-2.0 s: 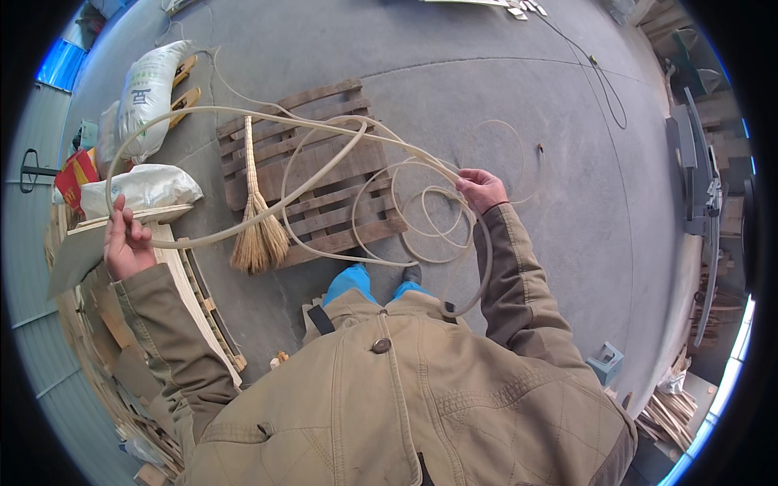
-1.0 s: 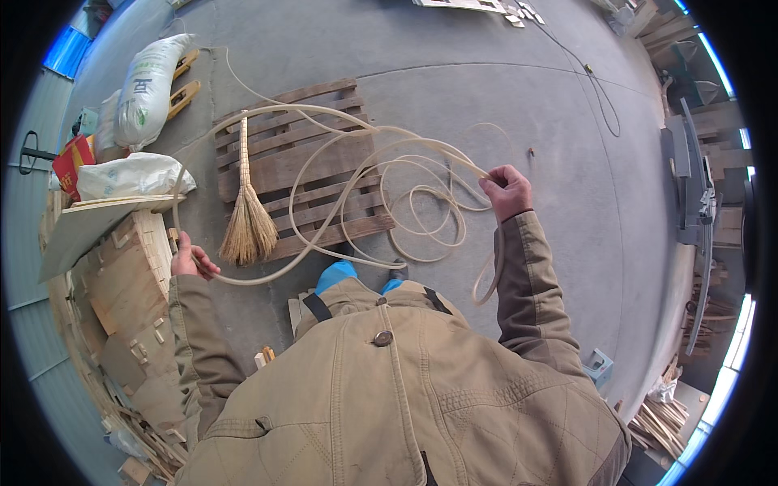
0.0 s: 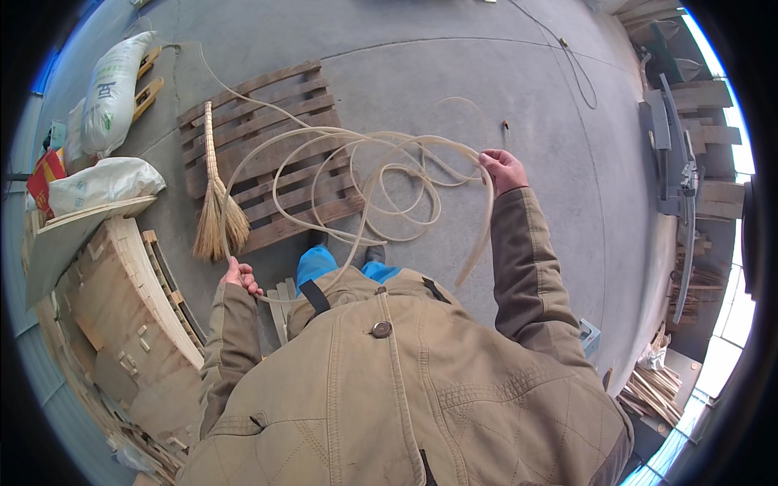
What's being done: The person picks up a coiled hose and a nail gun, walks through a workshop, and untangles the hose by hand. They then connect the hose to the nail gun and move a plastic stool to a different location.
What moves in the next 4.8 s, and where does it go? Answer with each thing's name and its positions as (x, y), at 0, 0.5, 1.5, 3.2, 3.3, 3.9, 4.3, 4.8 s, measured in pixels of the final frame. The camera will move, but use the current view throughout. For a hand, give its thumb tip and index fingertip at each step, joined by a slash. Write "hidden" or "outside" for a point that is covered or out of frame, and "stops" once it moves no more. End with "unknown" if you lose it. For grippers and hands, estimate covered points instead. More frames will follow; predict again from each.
long translucent beige hose: (371, 137) (362, 148) (402, 120) (368, 169) (365, 173) (328, 160) (330, 181) (344, 167)
left hand: (230, 256)/(247, 269) (239, 255)/(240, 254) (362, 212)/(370, 212) (337, 114)/(344, 114) (337, 119)/(343, 117) (331, 180)/(337, 170) (342, 223)/(347, 213) (352, 215)/(358, 205)
right hand: (480, 157)/(480, 152) (476, 162)/(476, 148) (492, 191)/(478, 164) (489, 275)/(478, 264) (485, 270)/(476, 257) (365, 126)/(370, 109) (328, 149)/(335, 145) (345, 137)/(348, 138)

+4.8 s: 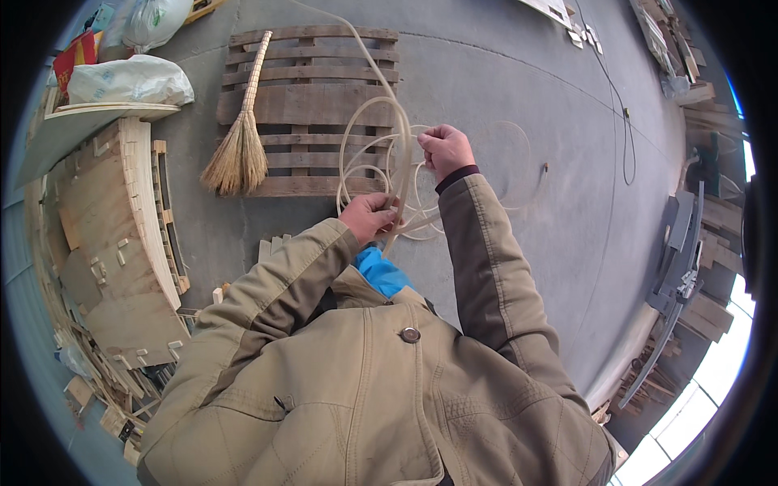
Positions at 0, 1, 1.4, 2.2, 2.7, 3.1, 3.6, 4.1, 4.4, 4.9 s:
long translucent beige hose: (405, 164) (400, 114) (427, 191) (494, 220) (523, 214) (522, 234) (544, 197) (499, 184) (496, 213) (448, 200)
left hand: (394, 215)/(403, 207) (362, 140)/(365, 144) (340, 163)/(333, 146) (376, 266)/(376, 257) (503, 203)/(497, 194) (561, 97)/(570, 112) (468, 130)/(466, 139) (345, 174)/(344, 176) (362, 205)/(345, 195) (411, 215)/(402, 202)
right hand: (418, 134)/(419, 134) (482, 178)/(467, 169) (515, 221)/(508, 215) (605, 228)/(614, 225) (606, 343)/(617, 349) (549, 325)/(557, 313) (572, 298)/(576, 294) (619, 297)/(619, 299) (626, 302)/(636, 302) (454, 231)/(474, 197)

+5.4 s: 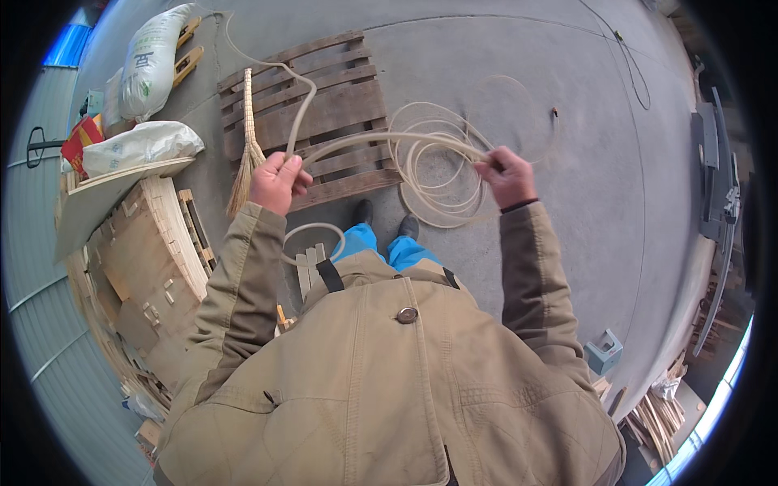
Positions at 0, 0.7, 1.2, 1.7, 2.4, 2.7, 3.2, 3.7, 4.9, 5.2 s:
long translucent beige hose: (407, 137) (380, 77) (341, 126) (394, 214) (399, 174) (421, 120) (357, 91) (383, 133) (447, 254) (356, 197)
left hand: (296, 156)/(303, 167) (319, 129)/(329, 106) (334, 153)/(340, 143) (272, 181)/(274, 171) (226, 245)/(229, 245) (286, 222)/(283, 225) (385, 172)/(382, 154) (308, 83)/(320, 97) (376, 169)/(378, 184) (300, 173)/(321, 190)
right hand: (477, 164)/(487, 165) (384, 184)/(383, 175) (348, 183)/(345, 195) (408, 142)/(406, 150) (551, 95)/(541, 96) (476, 51)/(469, 58) (357, 114)/(358, 113) (366, 213)/(378, 188) (743, 252)/(747, 253) (462, 86)/(458, 62)

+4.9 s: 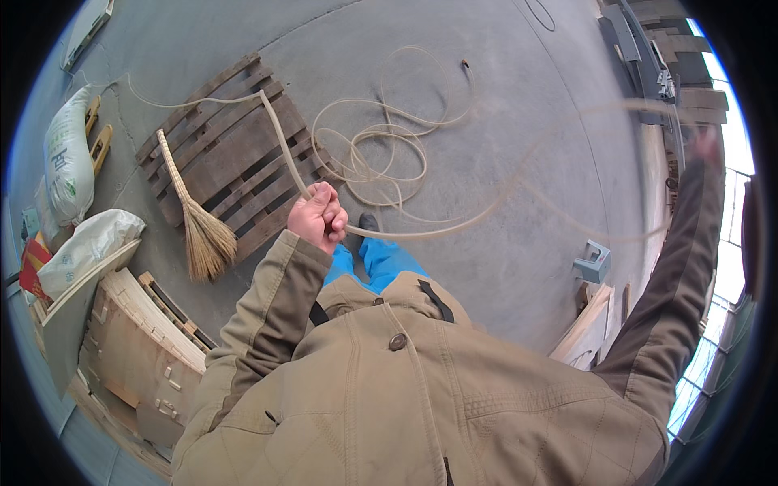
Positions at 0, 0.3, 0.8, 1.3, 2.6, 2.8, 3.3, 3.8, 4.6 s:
long translucent beige hose: (419, 234) (320, 217) (325, 177) (348, 191) (477, 178) (478, 195) (556, 232) (576, 285) (572, 246)
left hand: (322, 181)/(329, 195) (255, 215)/(282, 224) (187, 137)/(194, 130) (244, 96)/(235, 98) (500, 263)/(526, 226) (512, 261)/(533, 243) (521, 211)/(490, 238) (490, 275)/(479, 272) (461, 322)/(458, 303)
right hand: (695, 127)/(700, 127) (377, 70)/(367, 48) (436, 218)/(409, 237) (523, 259)/(526, 263) (534, 259)/(537, 254) (532, 280)/(537, 273) (584, 256)/(587, 253) (702, 310)/(702, 312) (595, 260)/(590, 257)

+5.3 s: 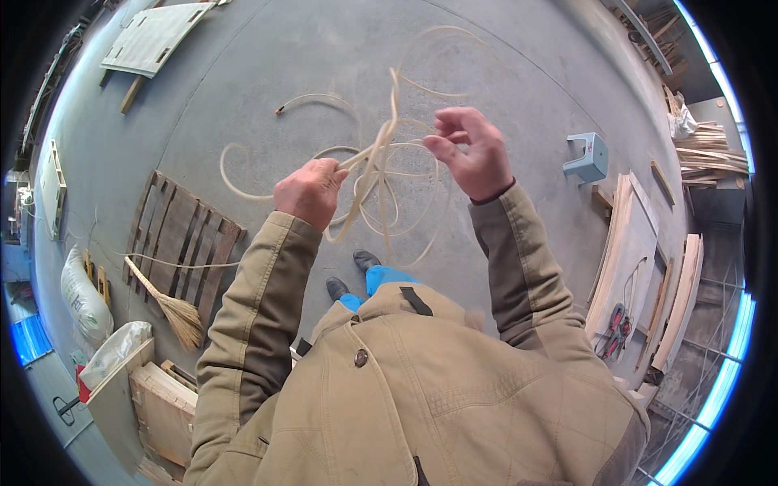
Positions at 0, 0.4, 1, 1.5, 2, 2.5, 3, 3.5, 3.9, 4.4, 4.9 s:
long translucent beige hose: (379, 152) (349, 111) (383, 165) (541, 183) (391, 156) (386, 168) (444, 234) (408, 207) (403, 171) (354, 202) (279, 259)
left hand: (345, 173)/(336, 169) (321, 136)/(313, 142) (331, 196)/(321, 199) (411, 240)/(410, 234) (351, 195)/(347, 205) (336, 231)/(331, 239) (378, 260)/(370, 259) (371, 236)/(364, 237) (363, 217)/(359, 220) (289, 293)/(287, 296) (127, 396)/(135, 390)
right hand: (432, 139)/(440, 120) (369, 226)/(355, 232) (517, 156)/(527, 153) (269, 107)/(266, 98) (485, 212)/(478, 216) (486, 201)/(463, 202) (642, 138)/(637, 133) (431, 154)/(440, 140) (451, 209)/(424, 220) (386, 176)/(363, 188) (559, 142)/(557, 142)

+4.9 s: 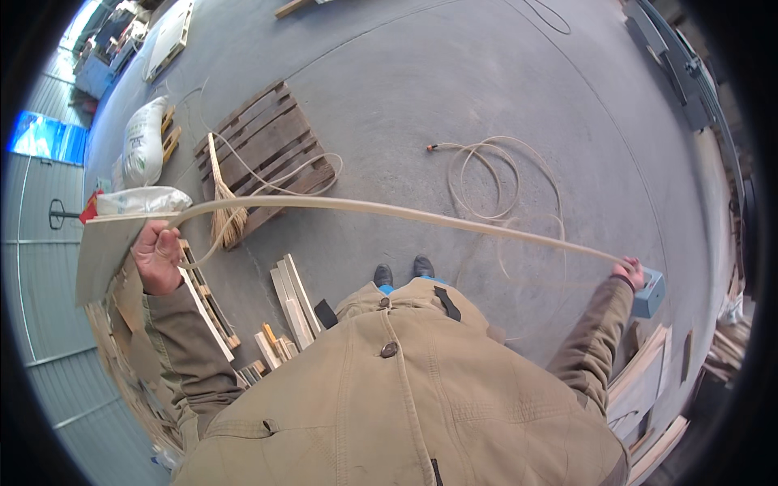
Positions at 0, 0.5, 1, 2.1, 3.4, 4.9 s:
long translucent beige hose: (401, 213) (391, 181) (489, 158) (526, 215) (496, 274) (543, 259)
left hand: (161, 231)/(171, 233) (133, 172)/(133, 186) outside (510, 289)/(516, 268) (442, 255)/(451, 248) (463, 258)/(470, 250)
right hand: (638, 261)/(637, 260) (691, 169)/(696, 154) (550, 382)/(548, 383) (557, 175)/(559, 166) (577, 158)/(580, 147) (476, 232)/(455, 231)

